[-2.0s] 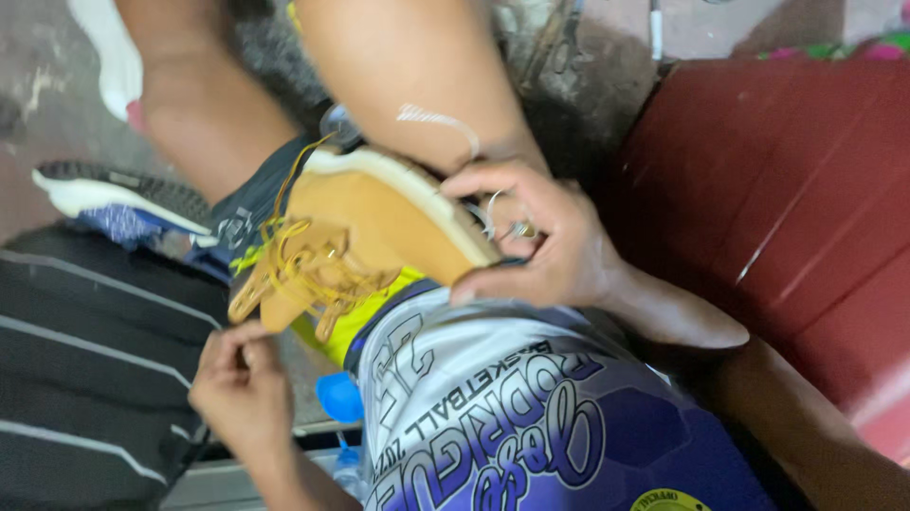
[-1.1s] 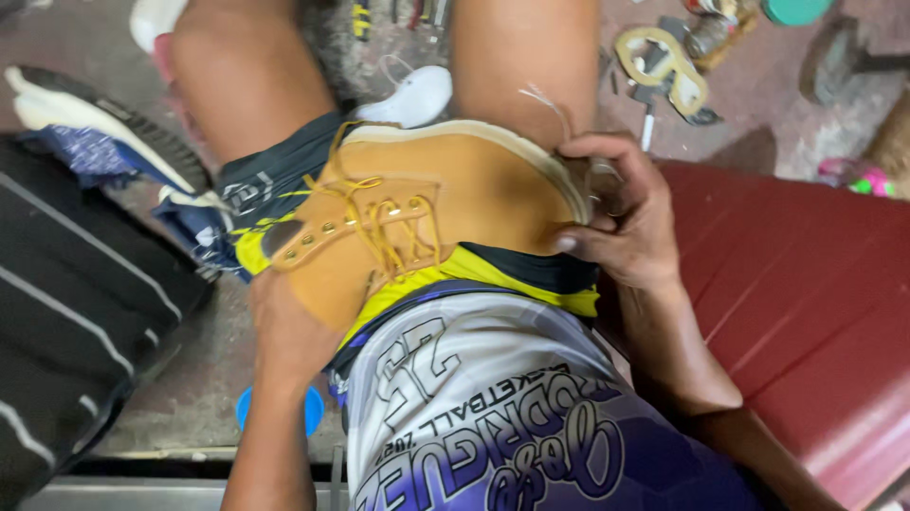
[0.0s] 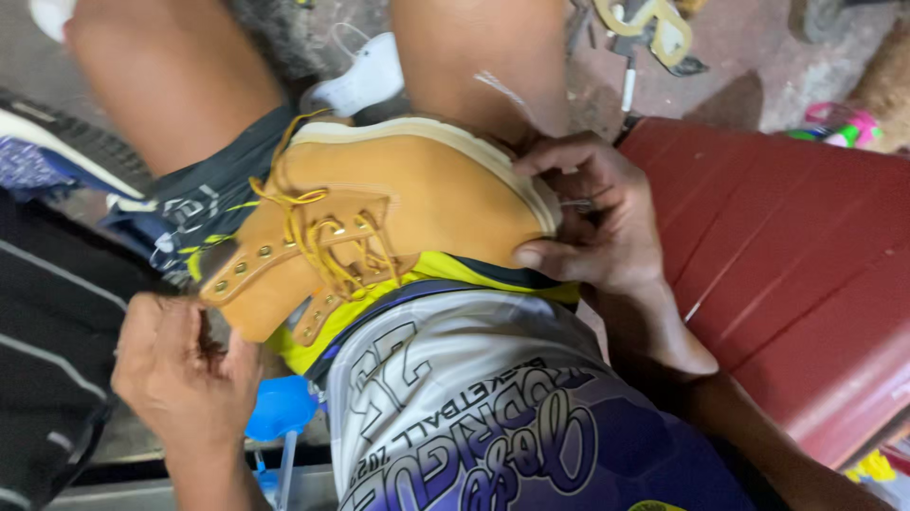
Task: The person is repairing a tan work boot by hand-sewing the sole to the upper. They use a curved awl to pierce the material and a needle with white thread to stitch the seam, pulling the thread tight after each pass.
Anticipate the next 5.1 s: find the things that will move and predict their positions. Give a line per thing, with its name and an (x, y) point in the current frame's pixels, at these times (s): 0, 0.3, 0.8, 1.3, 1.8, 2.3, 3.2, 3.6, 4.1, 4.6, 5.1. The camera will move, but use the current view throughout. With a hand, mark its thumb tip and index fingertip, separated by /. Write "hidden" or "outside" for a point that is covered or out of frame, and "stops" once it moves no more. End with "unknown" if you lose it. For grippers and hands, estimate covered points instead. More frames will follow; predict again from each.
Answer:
tan work boot: (391, 213) (370, 218) (371, 226) (377, 232) (366, 219) (330, 238) (372, 221) (363, 227) (369, 231) (420, 217) (427, 220)
wooden-handled sewing awl: (576, 203) (568, 205) (560, 213) (565, 215) (571, 217) (595, 231) (579, 220) (567, 214) (558, 219) hidden hidden
white thread: (512, 99) (509, 108) (497, 117) (498, 110) (517, 115) (452, 164) (552, 231) (547, 232) (531, 265) (515, 298) (564, 293)
left hand: (251, 305)/(209, 309) (198, 293)/(185, 329) (126, 294)/(128, 297) (234, 322)/(220, 316) (296, 301)/(285, 271) (268, 240)/(272, 214) (251, 258)/(269, 229) (284, 273)/(298, 259) (313, 277)/(326, 271) (368, 269)/(376, 252) (378, 272)/(385, 260)
right hand: (521, 259)/(531, 172) (513, 261)/(522, 184) (519, 266)/(530, 187) (529, 256)/(530, 175) (512, 278)/(511, 189) (569, 298)/(547, 146) (534, 292)/(540, 209) (509, 287)/(523, 198) (513, 280)/(515, 206) (570, 305)/(577, 315) (596, 211)/(612, 246)

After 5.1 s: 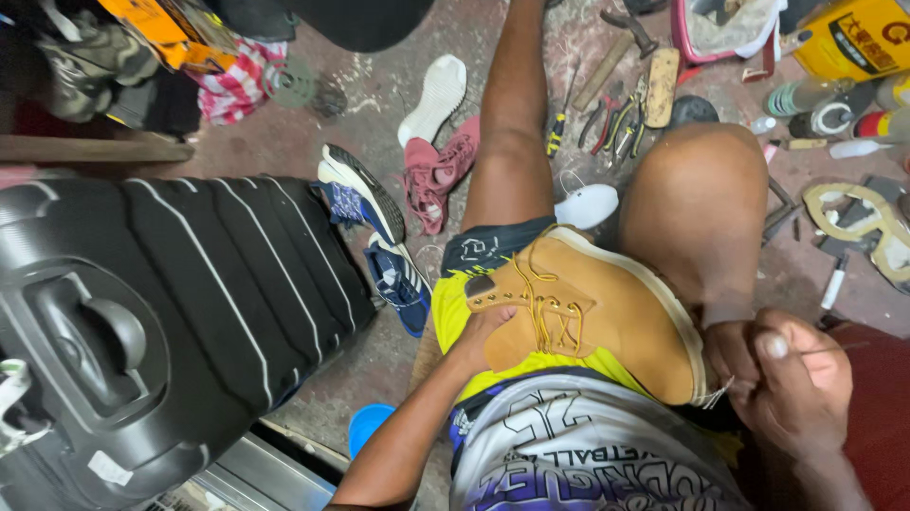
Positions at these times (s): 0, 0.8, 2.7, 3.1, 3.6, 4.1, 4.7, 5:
tan work boot: (590, 312) (667, 292) hidden (582, 278) (564, 272) (550, 272) (551, 265) (555, 272)
wooden-handled sewing awl: hidden (774, 325) (652, 333) hidden hidden hidden hidden (664, 370)
white thread: (715, 393) (713, 298) hidden (590, 309) (578, 303) (574, 305) (571, 304) (583, 308)
left hand: (533, 333)/(542, 327) (661, 356)/(658, 251) unknown
right hand: (769, 336)/(774, 375) (805, 312)/(780, 340) (650, 353)/(647, 347) (650, 377)/(644, 358) (663, 377)/(656, 372) (666, 369)/(658, 365) (734, 354)/(728, 354) (678, 368)/(666, 350)

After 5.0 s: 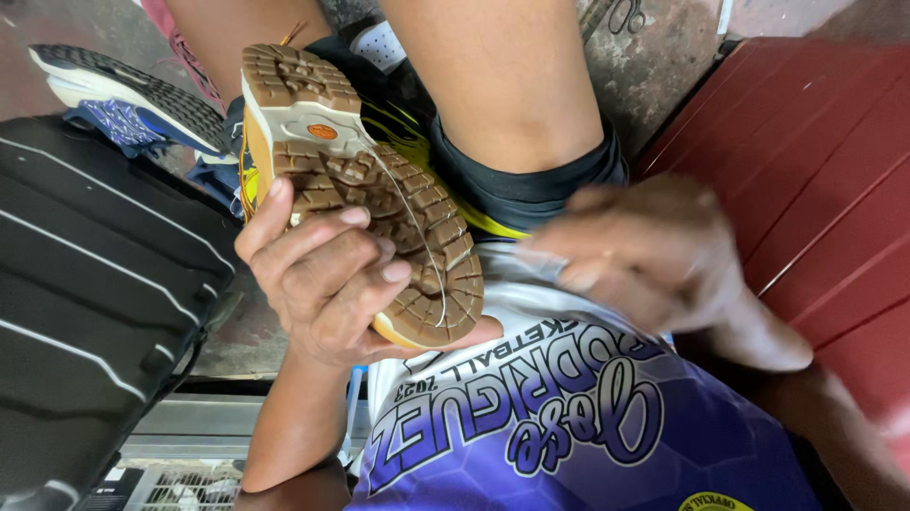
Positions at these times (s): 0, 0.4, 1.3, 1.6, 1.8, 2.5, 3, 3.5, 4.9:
tan work boot: (358, 196) (365, 189) (378, 161) (348, 168) (341, 164) (361, 155) (347, 156) (344, 149) (330, 179)
wooden-handled sewing awl: (547, 261) (457, 304) (482, 290) (501, 264) (507, 254) (540, 244) (535, 248) hidden hidden
white thread: (419, 227) (422, 218) (455, 220) (491, 250) (499, 240) (526, 234) hidden hidden hidden
left hand: (493, 325)/(394, 280) (497, 324)/(401, 269) (514, 301)/(454, 238) (524, 281)/(477, 215) (520, 268)/(486, 208) (563, 300)/(514, 206) (564, 270)/(519, 203) (561, 283)/(526, 207) (538, 302)/(515, 219)
right hand: (566, 248)/(541, 237) (519, 288)/(471, 279) (555, 290)/(486, 271) (570, 277)/(516, 253) (585, 267)/(528, 236) (570, 245)/(561, 234) (552, 249)/(550, 241) (545, 257)/(545, 244) (544, 269)/(556, 259)

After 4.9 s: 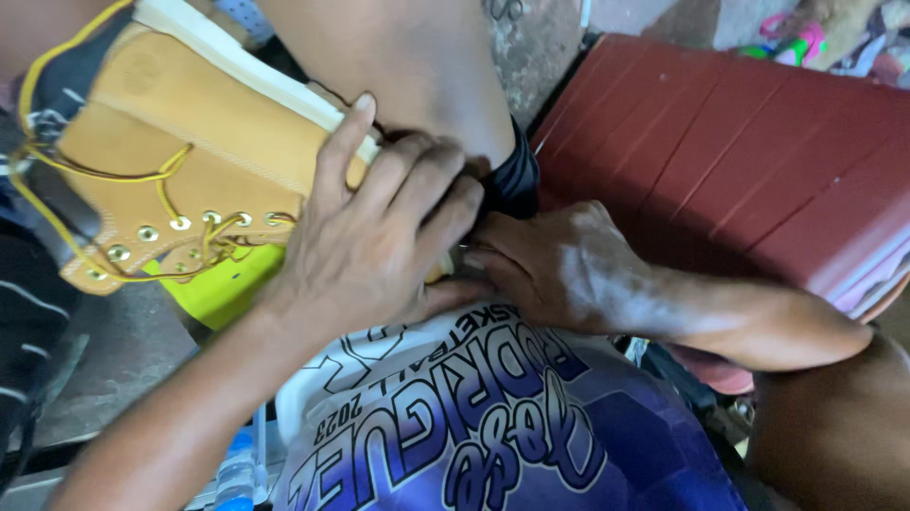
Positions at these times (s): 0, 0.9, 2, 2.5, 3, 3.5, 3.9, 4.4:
tan work boot: (213, 156) (265, 171) (236, 161) (280, 159) (320, 165) (328, 200) (338, 197) (338, 196)
left hand: (479, 295)/(454, 206) (200, 280)/(132, 319) (206, 259)/(178, 269) (182, 381)/(171, 371) (225, 297)/(223, 288) (279, 292)/(278, 281) (289, 230)/(285, 220) (301, 223)/(296, 210)
right hand: (480, 259)/(489, 247) (524, 238)/(550, 171) (311, 282)/(361, 273) (335, 318)/(350, 281) (355, 339)/(374, 295) (380, 380)/(375, 343) (382, 389)/(381, 353) (359, 392)/(354, 356)

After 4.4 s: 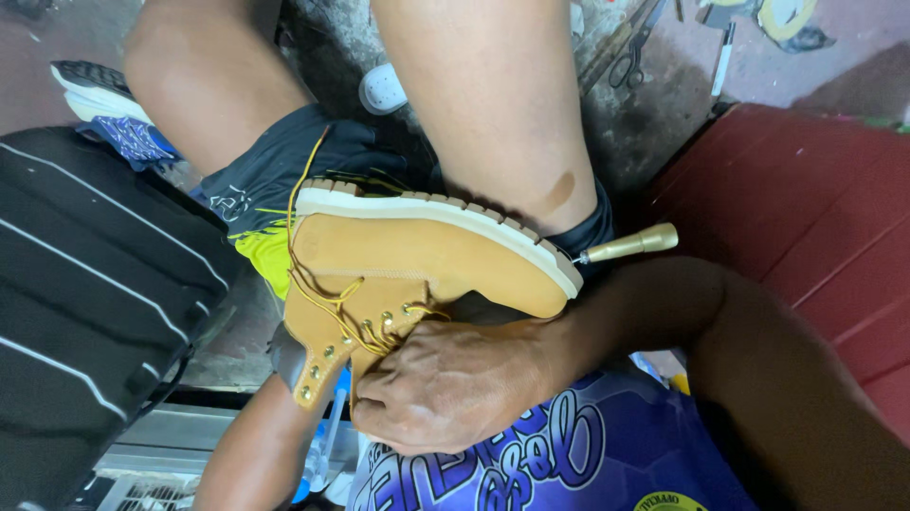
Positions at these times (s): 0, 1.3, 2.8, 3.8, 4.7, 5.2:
tan work boot: (405, 270) (395, 264) (388, 262) (371, 258) (374, 261) (379, 270)
wooden-handled sewing awl: (627, 246) (597, 282) (568, 261) hidden (619, 225) (625, 217)
white thread: hidden hidden hidden hidden (549, 267) (552, 291)
left hand: (383, 281)/(381, 269) (396, 277)/(395, 259) (405, 278)/(400, 255) (422, 267)/(414, 237) (436, 272)/(423, 237) (462, 306)/(441, 258)
right hand: (393, 442)/(393, 412) (577, 314)/(561, 280) (566, 264)/(553, 251) (540, 313)/(567, 251) (589, 274)/(674, 232) (593, 278)/(689, 221)

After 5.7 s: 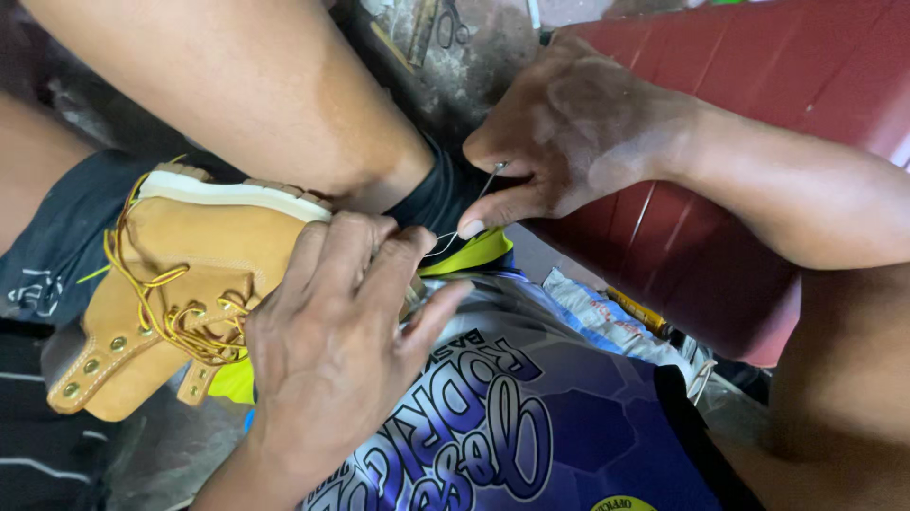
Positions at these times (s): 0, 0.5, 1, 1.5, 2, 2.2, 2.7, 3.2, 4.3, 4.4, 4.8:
tan work boot: (220, 270) (231, 264) (212, 274) (259, 309) (259, 309) (259, 309) (254, 263) (246, 265) (242, 273) (235, 274) (244, 281)
wooden-handled sewing awl: (500, 169) (497, 177) (472, 196) (380, 273) (409, 246) (497, 211) (486, 250) (515, 172) (464, 267) (443, 272) (442, 256)
white thread: (441, 244) (438, 246) (422, 255) (220, 355) (333, 310) (421, 280) (427, 281) (453, 231) (408, 270) (419, 275) (435, 251)
left hand: (450, 286)/(417, 237) (447, 275)/(421, 239) (405, 261)/(392, 232) (100, 394)/(44, 364) (224, 340)/(180, 285) (383, 302)/(379, 209) (446, 310)/(437, 190) (459, 308)/(434, 178) (205, 329)/(163, 296) unknown
right hand: (484, 233)/(553, 156) (470, 240)/(528, 183) (481, 280)/(478, 232) (329, 312)/(285, 296) (398, 299)/(400, 296) (474, 262)/(464, 264) (435, 289)/(446, 272) (487, 171)/(506, 158) (442, 329)/(414, 229) (420, 344)/(396, 237) (418, 318)/(403, 211)

